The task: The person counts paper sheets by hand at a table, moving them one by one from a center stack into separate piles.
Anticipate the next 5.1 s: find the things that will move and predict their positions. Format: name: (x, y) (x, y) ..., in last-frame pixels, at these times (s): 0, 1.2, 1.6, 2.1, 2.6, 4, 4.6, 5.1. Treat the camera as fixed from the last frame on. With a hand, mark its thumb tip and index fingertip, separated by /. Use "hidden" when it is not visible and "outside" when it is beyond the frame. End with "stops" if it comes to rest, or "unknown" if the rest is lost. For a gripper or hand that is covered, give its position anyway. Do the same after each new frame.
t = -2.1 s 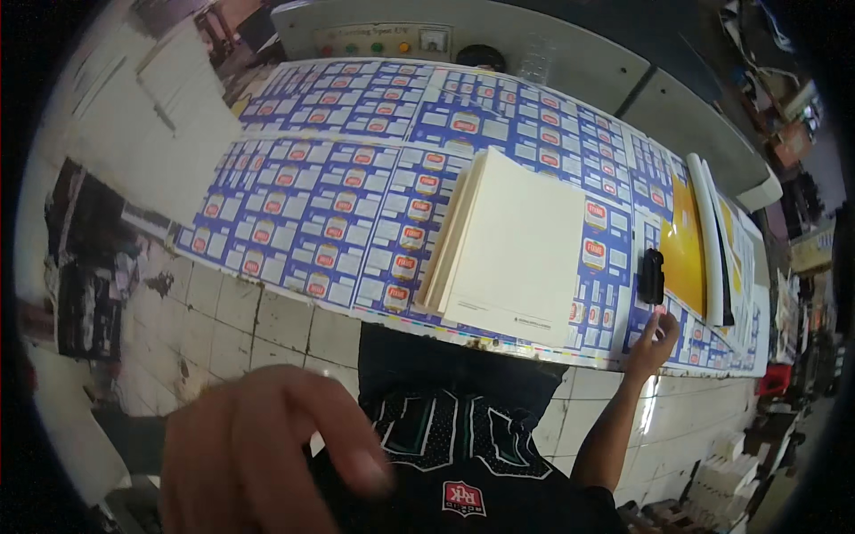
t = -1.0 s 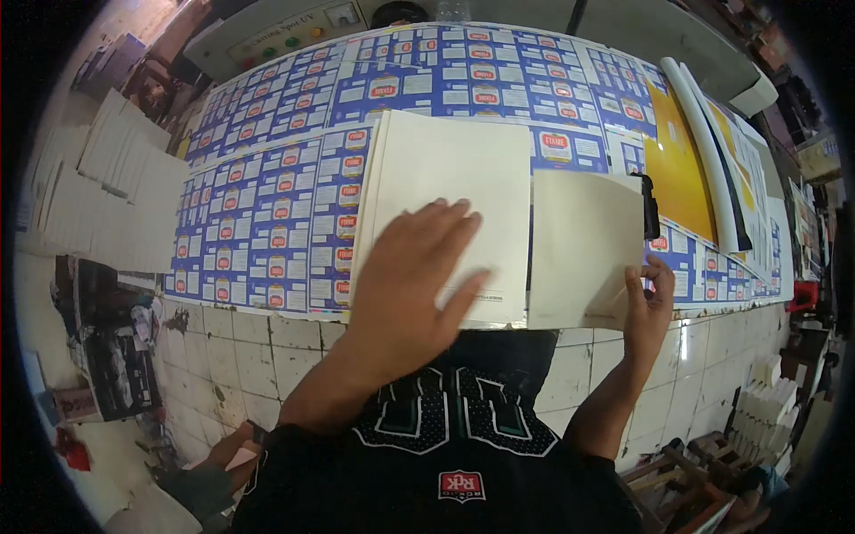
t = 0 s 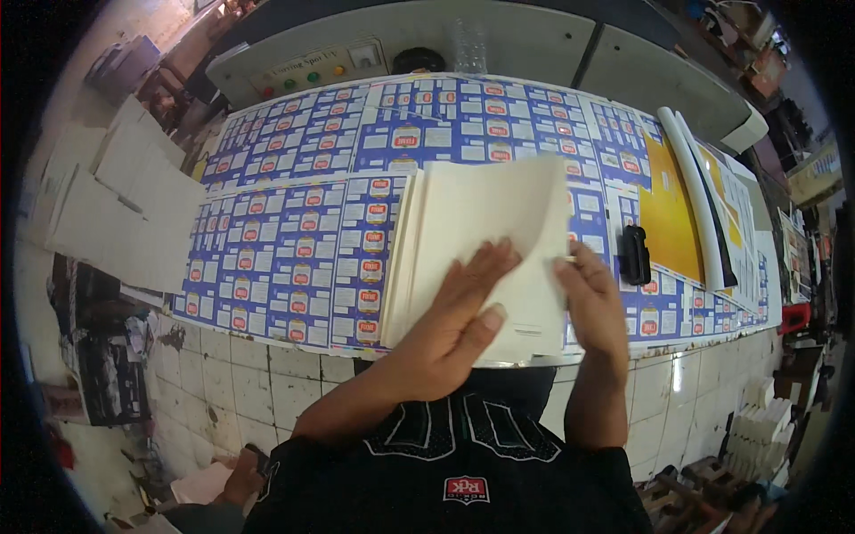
cream paper sheets: (541, 274) (537, 291) (624, 292) (552, 294) (632, 301) (486, 304) (648, 302) (488, 307)
left hand: (497, 313)/(504, 252) (509, 353)/(498, 272) (526, 373)/(505, 293) (507, 360)/(492, 280) (521, 385)/(506, 308) (448, 315)/(416, 264) (503, 363)/(492, 312) (408, 304)/(407, 268)
right hand: (564, 258)/(551, 247) (556, 296)/(548, 272) (641, 329)/(649, 300) (571, 319)/(569, 288) (649, 342)/(660, 313) (542, 300)/(528, 279) (670, 339)/(678, 305) (532, 326)/(533, 287)

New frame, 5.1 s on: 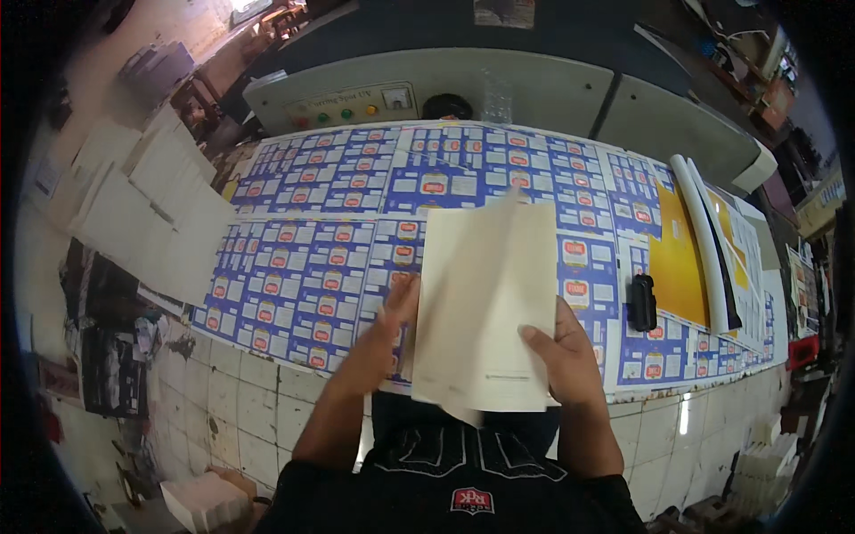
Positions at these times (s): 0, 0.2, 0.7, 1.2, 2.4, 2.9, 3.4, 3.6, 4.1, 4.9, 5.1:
cream paper sheets: (485, 307) (486, 307) (332, 285) (327, 291) (322, 296) stops
cream paper sheets: hidden hidden (479, 302) (532, 301) (629, 310) (514, 301) (667, 297) (605, 308) (609, 288) (496, 292) (574, 278)
left hand: (405, 305)/(404, 269) (408, 313)/(414, 283) (300, 282)/(300, 268) (318, 279)/(282, 253) (516, 340)/(501, 289) (521, 391)/(514, 297) (533, 378)/(520, 313) (533, 371)/(518, 300) (540, 381)/(511, 298) (534, 373)/(518, 302) (538, 369)/(508, 291)
right hand: (530, 326)/(530, 286) (529, 332)/(535, 290) (502, 327)/(527, 283) (568, 319)/(569, 315) (659, 335)/(663, 313) (552, 317)/(549, 291) (691, 343)/(699, 313) (643, 339)/(648, 306) (636, 321)/(640, 294) (541, 315)/(536, 288) (604, 316)/(612, 288)

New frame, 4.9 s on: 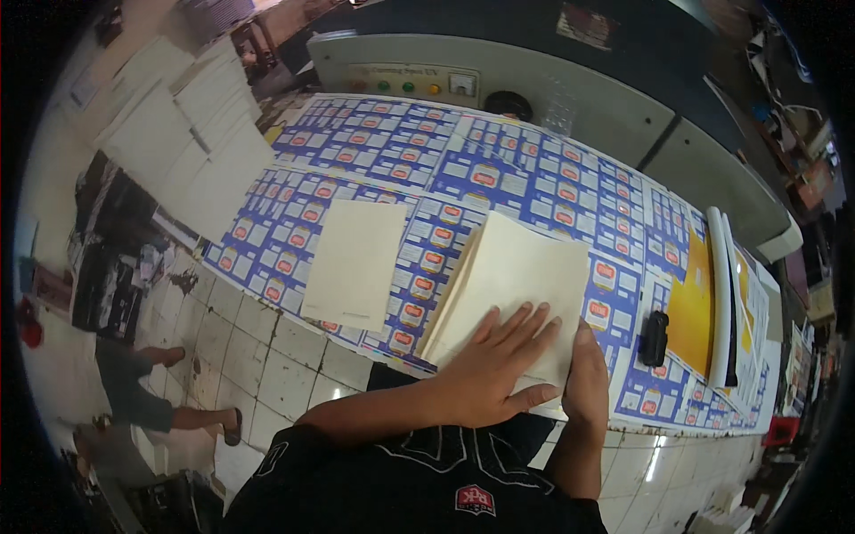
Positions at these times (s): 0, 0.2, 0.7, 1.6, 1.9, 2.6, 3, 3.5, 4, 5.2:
cream paper sheets: (528, 300) (599, 308) (672, 341) (675, 335) (652, 335) (445, 275) (353, 259) stops
cream paper sheets: hidden hidden hidden hidden hidden hidden (535, 321) (636, 332) (616, 342) (628, 340)
left hand: (546, 384)/(549, 314) (552, 380)/(543, 301) (534, 360)/(541, 317) (538, 378)/(539, 323) (526, 350)/(534, 305) (367, 268)/(369, 252) (317, 255)/(293, 235) (546, 380)/(544, 318) (553, 364)/(548, 302) (529, 338)/(537, 292)
right hand: (565, 332)/(565, 307) (618, 350)/(631, 327) (685, 388)/(697, 364) (680, 388)/(696, 361) (665, 386)/(681, 356) (517, 350)/(541, 311) (559, 348)/(572, 344) (662, 375)/(663, 367) (645, 374)/(645, 357) (651, 379)/(659, 353)

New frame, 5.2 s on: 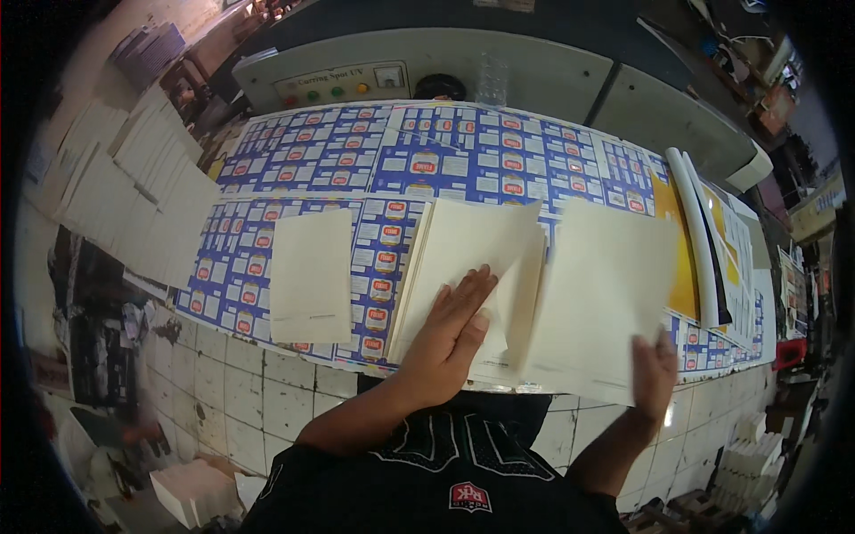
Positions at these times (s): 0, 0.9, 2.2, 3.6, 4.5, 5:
cream paper sheets: (601, 300) (679, 298) (671, 309) (627, 263) (449, 291) (315, 280)
left hand: (487, 322)/(488, 273) (517, 359)/(502, 302) (507, 349)/(500, 300) (513, 353)/(494, 288) (380, 282)/(386, 262) (277, 274)/(270, 263)
right hand: (634, 336)/(638, 307) (691, 352)/(700, 324) (682, 351)/(695, 319) (661, 326)/(662, 294) (479, 333)/(476, 288) (533, 318)/(548, 319)

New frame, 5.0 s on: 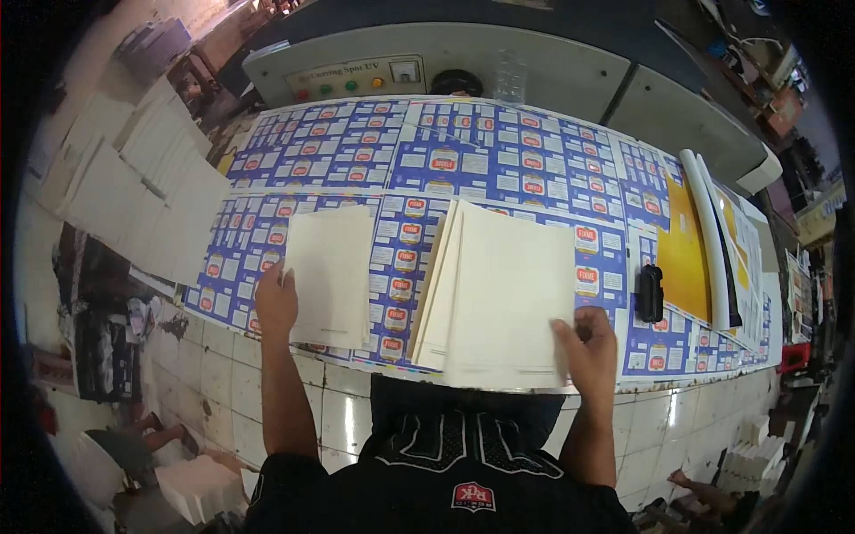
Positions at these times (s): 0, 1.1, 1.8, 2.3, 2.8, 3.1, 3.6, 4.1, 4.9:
cream paper sheets: (329, 276) (331, 275) (331, 275) (331, 275) (331, 275) (331, 275) (355, 272) (357, 271) (361, 258)
cream paper sheets: (512, 296) (664, 308) (566, 284) (499, 298) stops
left hand: (291, 270)/(283, 259) (539, 347)/(536, 304) (477, 312)/(454, 256) (326, 270)/(292, 267) (325, 270)/(290, 259) (326, 278)/(290, 267) (338, 267)/(310, 256) (332, 270)/(303, 259) (344, 263)/(309, 250)
right hand: (555, 319)/(570, 320) (691, 349)/(685, 344) (617, 307)/(622, 290) (571, 305)/(593, 279) (604, 310)/(618, 295) (589, 323)/(599, 312) (589, 320)/(594, 309) (591, 317)/(596, 310) (587, 309)/(593, 301)

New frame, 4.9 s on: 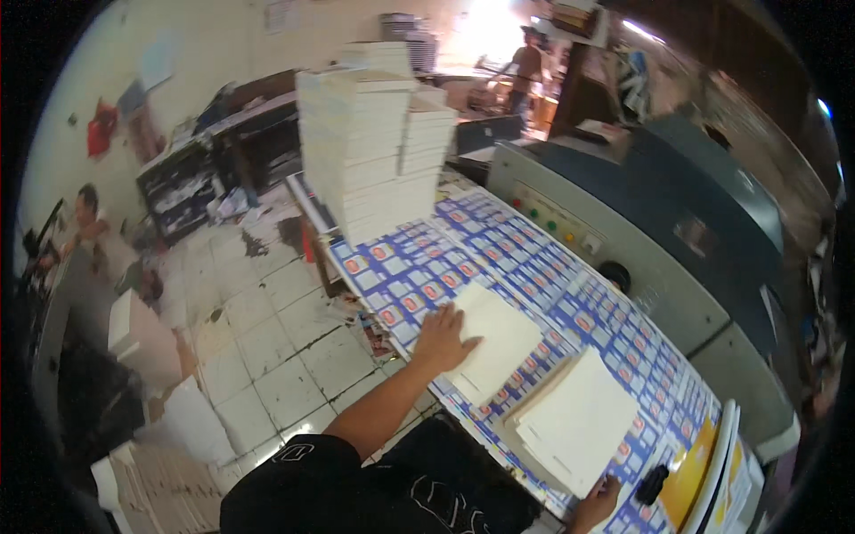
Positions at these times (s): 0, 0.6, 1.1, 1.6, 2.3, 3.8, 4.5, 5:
cream paper sheets: (492, 342) (464, 343) (660, 354) (553, 409) (573, 426) (540, 446) hidden hidden
cream paper sheets: hidden hidden hidden (670, 474) (656, 491) (591, 391) (569, 311) (564, 313)
cream paper sheet: hidden hidden hidden hidden hidden hidden (569, 417) (589, 432)
left hand: (474, 336)/(453, 309) (448, 320)/(437, 304) (607, 355)/(606, 324) (538, 371)/(535, 352) (572, 402)/(573, 367) (554, 358)/(549, 354) (552, 292)/(545, 289) (504, 305)/(497, 286)
right hand: (603, 471)/(609, 469) (594, 480)/(597, 478) (633, 457)/(669, 427) (657, 503)/(665, 497) (648, 520)/(655, 515) (607, 420)/(621, 406) (581, 458)/(603, 454) (609, 458)/(609, 458)

